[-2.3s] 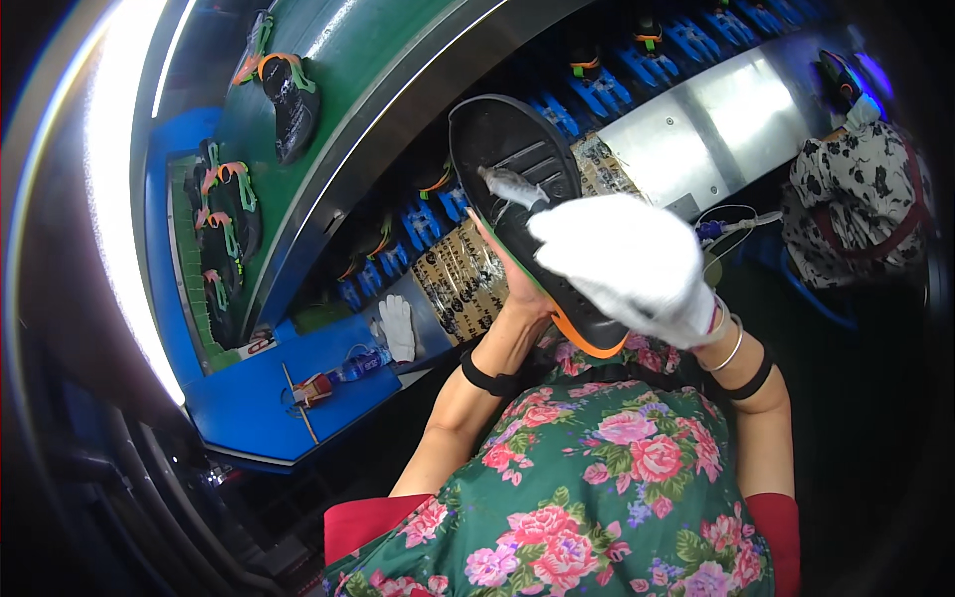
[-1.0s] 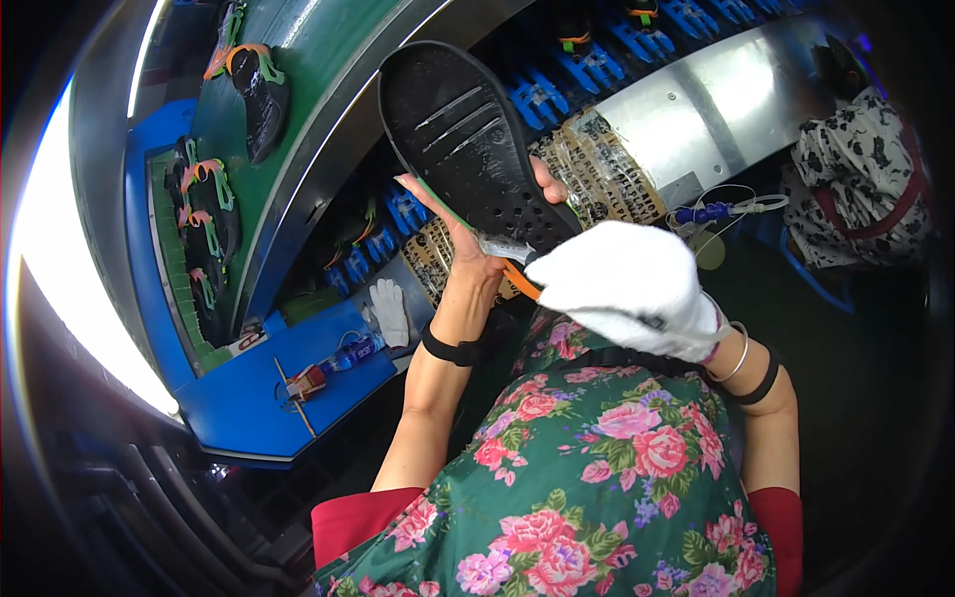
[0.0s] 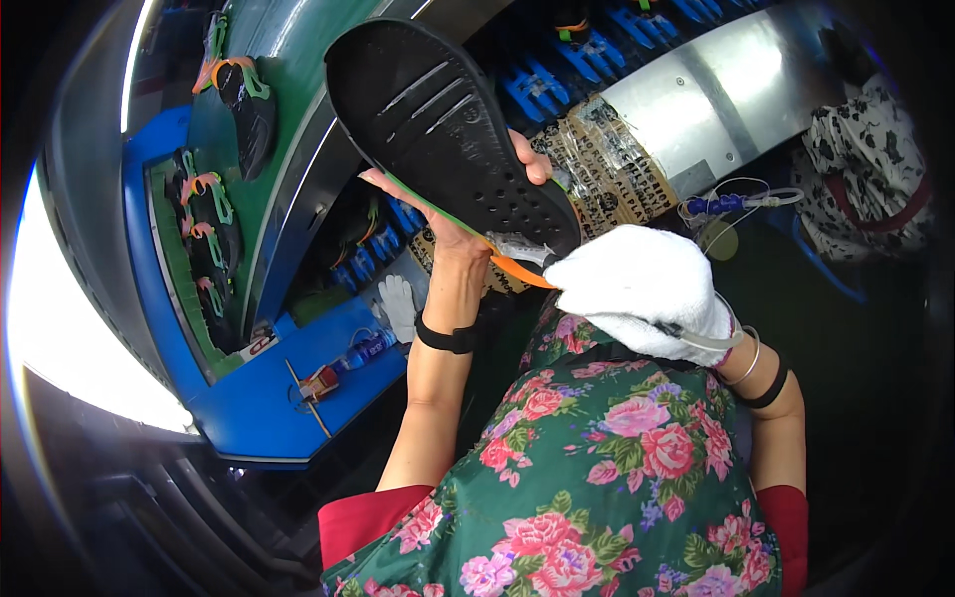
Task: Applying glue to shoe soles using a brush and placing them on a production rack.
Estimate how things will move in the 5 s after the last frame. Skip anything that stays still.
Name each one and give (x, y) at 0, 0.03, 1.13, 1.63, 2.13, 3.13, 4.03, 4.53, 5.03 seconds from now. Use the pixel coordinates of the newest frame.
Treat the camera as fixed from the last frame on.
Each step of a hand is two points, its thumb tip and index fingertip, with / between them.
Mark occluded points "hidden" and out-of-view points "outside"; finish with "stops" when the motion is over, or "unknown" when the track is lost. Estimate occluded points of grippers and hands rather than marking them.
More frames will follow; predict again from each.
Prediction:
glue brush with black handle: (546, 260) (546, 261) (548, 267) (579, 246) (590, 255) (567, 269) (584, 230) (583, 217) (572, 180)
black sole with orange-green trim: (460, 154) (459, 154) (460, 131) (473, 130) (466, 129) (559, 143) (548, 183) (576, 188) (549, 174)
left hand: (351, 190)/(498, 130) (351, 189)/(499, 128) (351, 167)/(495, 94) (358, 161)/(513, 109) (359, 168)/(519, 134) (436, 95)/(597, 116) (487, 122)/(576, 145) (525, 198)/(575, 187) (481, 185)/(583, 148)
right hand: (588, 304)/(569, 298) (588, 306)/(569, 299) (591, 320)/(568, 314) (618, 286)/(619, 284) (622, 308)/(606, 299) (594, 324)/(574, 310) (618, 239)/(613, 224) (617, 241)/(609, 237) (617, 245)/(599, 231)

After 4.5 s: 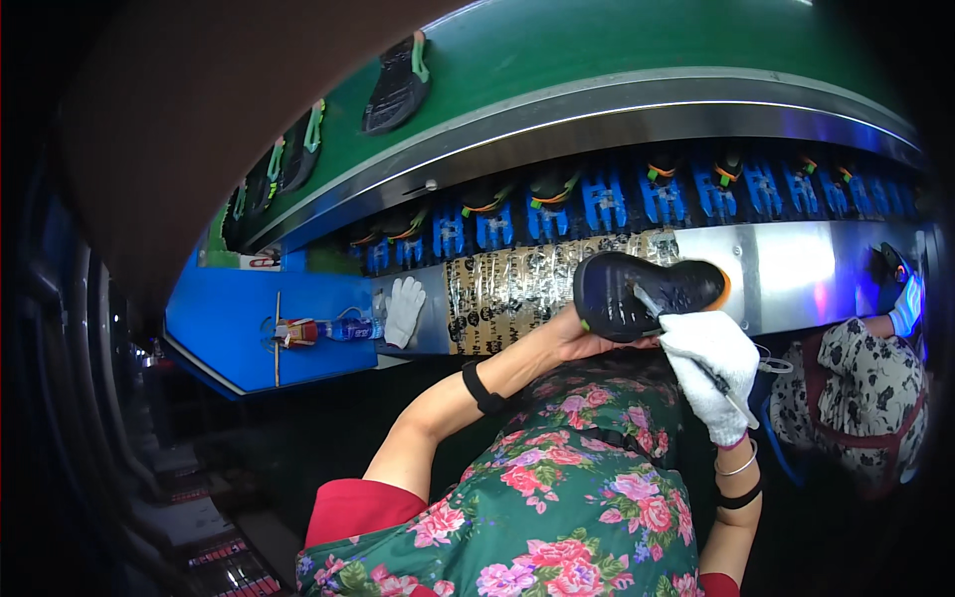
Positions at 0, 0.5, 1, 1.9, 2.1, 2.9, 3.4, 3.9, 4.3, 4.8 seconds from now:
glue brush with black handle: (661, 316) (685, 288) (669, 275) (681, 273) (645, 305) (643, 333) (634, 339) (616, 370) (617, 355) (635, 329)
black sole with orange-green trim: (651, 294) (646, 274) (654, 273) (631, 245) (634, 234) (622, 222) (631, 225) (655, 251) (671, 263) (664, 243)
left hand: (611, 280)/(649, 293) (597, 254)/(677, 269) (603, 272)/(667, 290) (593, 227)/(667, 234) (595, 218)/(680, 233) (574, 201)/(676, 222) (577, 198)/(677, 232) (614, 216)/(671, 244) (622, 221)/(660, 249) (621, 214)/(656, 230)
right hand: (674, 345)/(673, 339) (687, 344)/(688, 329) (680, 340)/(677, 313) (677, 338)/(677, 308) (653, 357)/(655, 333) (655, 367)/(660, 357) (636, 386)/(630, 371) (627, 416)/(621, 402) (625, 406)/(612, 389) (643, 364)/(646, 358)

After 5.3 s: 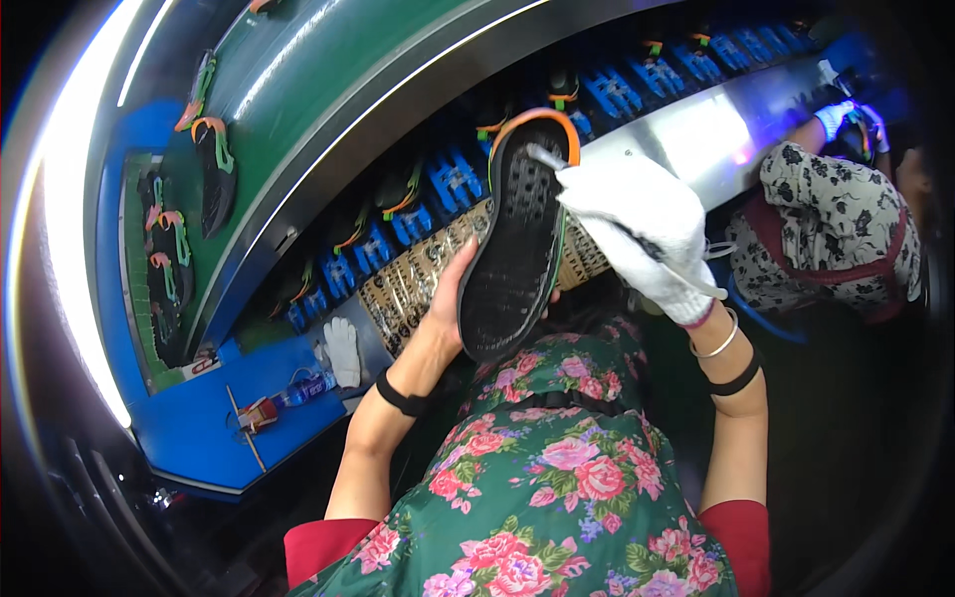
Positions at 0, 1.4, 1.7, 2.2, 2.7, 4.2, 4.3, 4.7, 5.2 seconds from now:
glue brush with black handle: (563, 169) (561, 266) (562, 282) (631, 281) (669, 169) (667, 164) (679, 172) (630, 208) (525, 260)
black sole with orange-green trim: hidden hidden hidden hidden hidden outside outside (475, 259) (504, 299)
left hand: (462, 231)/(530, 228) (247, 175)/(308, 122) (253, 196)/(305, 151) (675, 93)/(673, 79) outside outside outside (430, 158)/(431, 152) (440, 258)/(538, 275)
right hand: (585, 214)/(573, 196) (581, 277)/(577, 264) (575, 292)/(573, 280) (639, 294)/(641, 278) (673, 181)/(673, 173) (672, 176)/(670, 168) (693, 193)/(686, 170) (653, 244)/(647, 226) (553, 285)/(548, 264)

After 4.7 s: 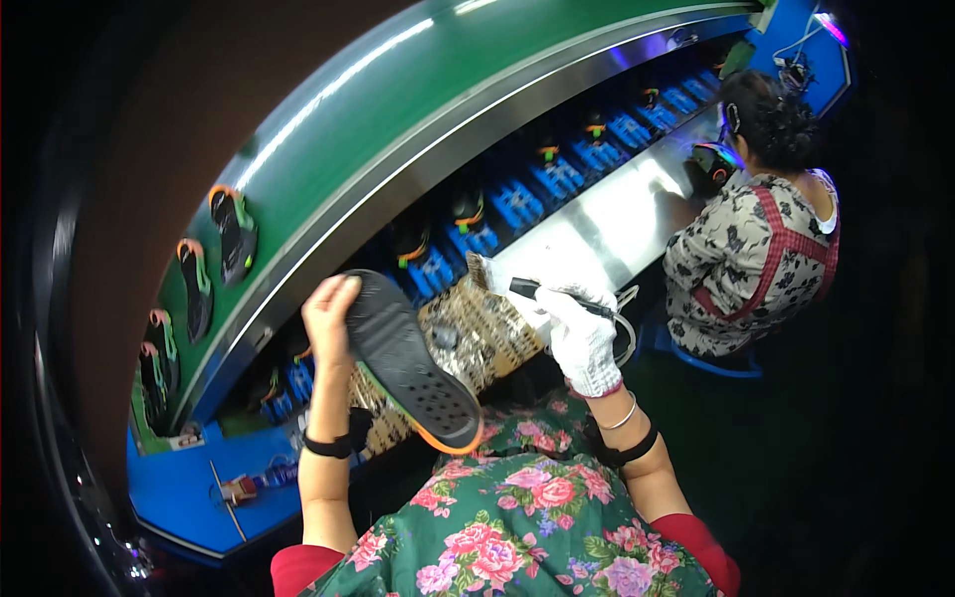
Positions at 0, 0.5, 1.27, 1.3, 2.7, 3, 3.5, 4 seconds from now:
glue brush with black handle: (521, 287) (424, 353) (407, 313) (403, 325) (410, 350) stops
black sole with orange-green trim: (406, 363) (441, 395) (449, 334) (444, 333) (430, 339) (416, 332) (394, 341) (376, 328)
left hand: (354, 284)/(356, 279) (383, 367)/(466, 368) (382, 345)/(454, 314) (383, 344)/(459, 316) (380, 339)/(450, 311) (360, 333)/(448, 316) (335, 348)/(415, 318) (330, 342)/(414, 315)
right hand: (555, 312)/(538, 297) (451, 370)/(443, 353) (434, 369)/(412, 355) (432, 375)/(410, 361) (444, 378)/(423, 368) (438, 381)/(414, 370) (442, 379)/(419, 364) (442, 390)/(416, 375)

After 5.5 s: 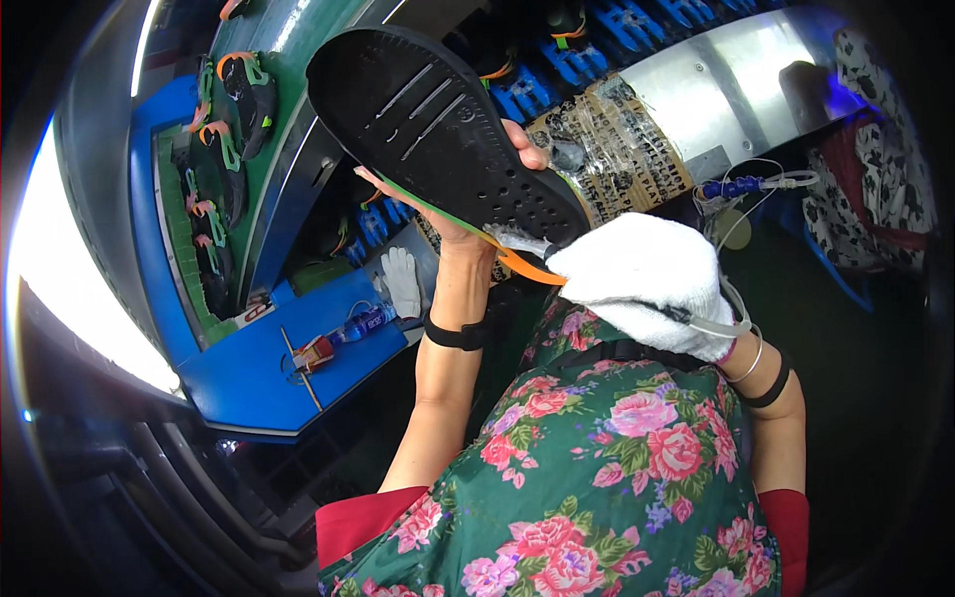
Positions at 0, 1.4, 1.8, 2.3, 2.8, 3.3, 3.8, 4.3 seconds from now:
glue brush with black handle: (549, 251) (572, 227) (560, 235) (592, 216) (590, 224) (567, 258) (561, 273) (559, 285)
black sole with orange-green trim: (452, 154) (452, 121) (461, 109) (466, 112) (506, 113) (527, 121) (573, 143) (556, 158)
left hand: (350, 182)/(491, 122) (353, 151)/(495, 91) (352, 145)/(490, 62) (358, 143)/(493, 65) (367, 115)/(531, 62) (394, 93)/(557, 61) (475, 80)/(590, 91) (479, 83)/(589, 114)
right hand: (592, 295)/(575, 284) (610, 275)/(598, 262) (600, 294)/(578, 284) (629, 258)/(627, 248) (621, 270)/(608, 255) (604, 305)/(584, 296) (614, 332)/(583, 327) (604, 305)/(597, 293)

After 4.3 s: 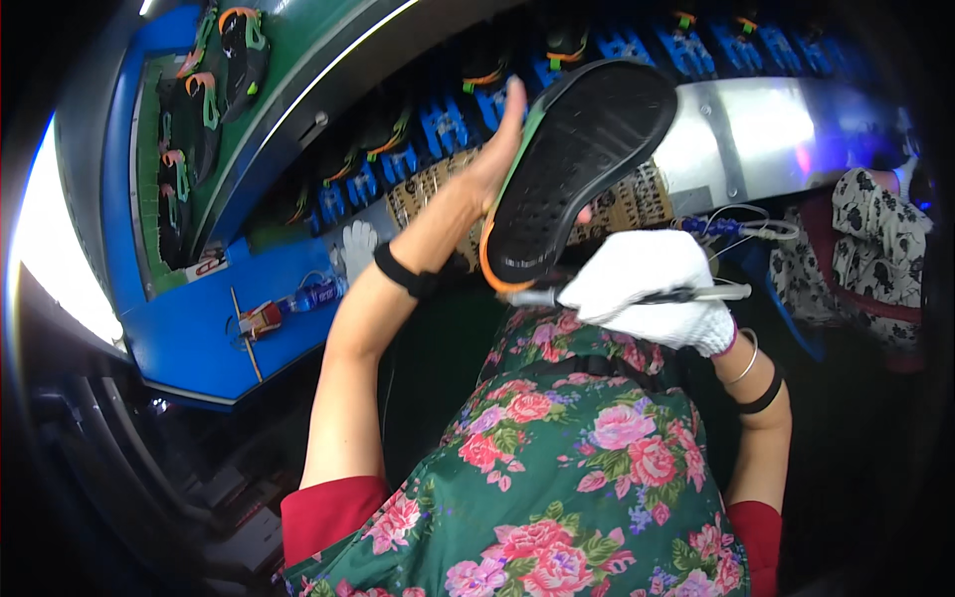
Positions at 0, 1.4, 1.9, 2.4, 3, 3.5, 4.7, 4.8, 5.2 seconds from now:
glue brush with black handle: (557, 297) (634, 123) (603, 173) (629, 153) (568, 231) (572, 231) (554, 287) (549, 309) (552, 308)
black sole with orange-green trim: (567, 172) (600, 171) (593, 159) (565, 138) (528, 109) (515, 98) (609, 150) (610, 155) (621, 166)
left hand: (513, 79)/(608, 138) (537, 177)/(629, 181) (549, 169)/(626, 181) (504, 130)/(605, 118) (470, 110)/(601, 90) (462, 98)/(604, 93) (531, 112)/(590, 126) (522, 111)/(586, 125) (547, 121)/(595, 139)
right hand: (597, 323)/(593, 311) (648, 236)/(627, 194) (633, 249)/(615, 208) (638, 231)/(634, 212) (602, 278)/(590, 255) (593, 293)/(576, 282) (575, 345)/(555, 329) (581, 354)/(562, 341) (588, 355)/(561, 348)

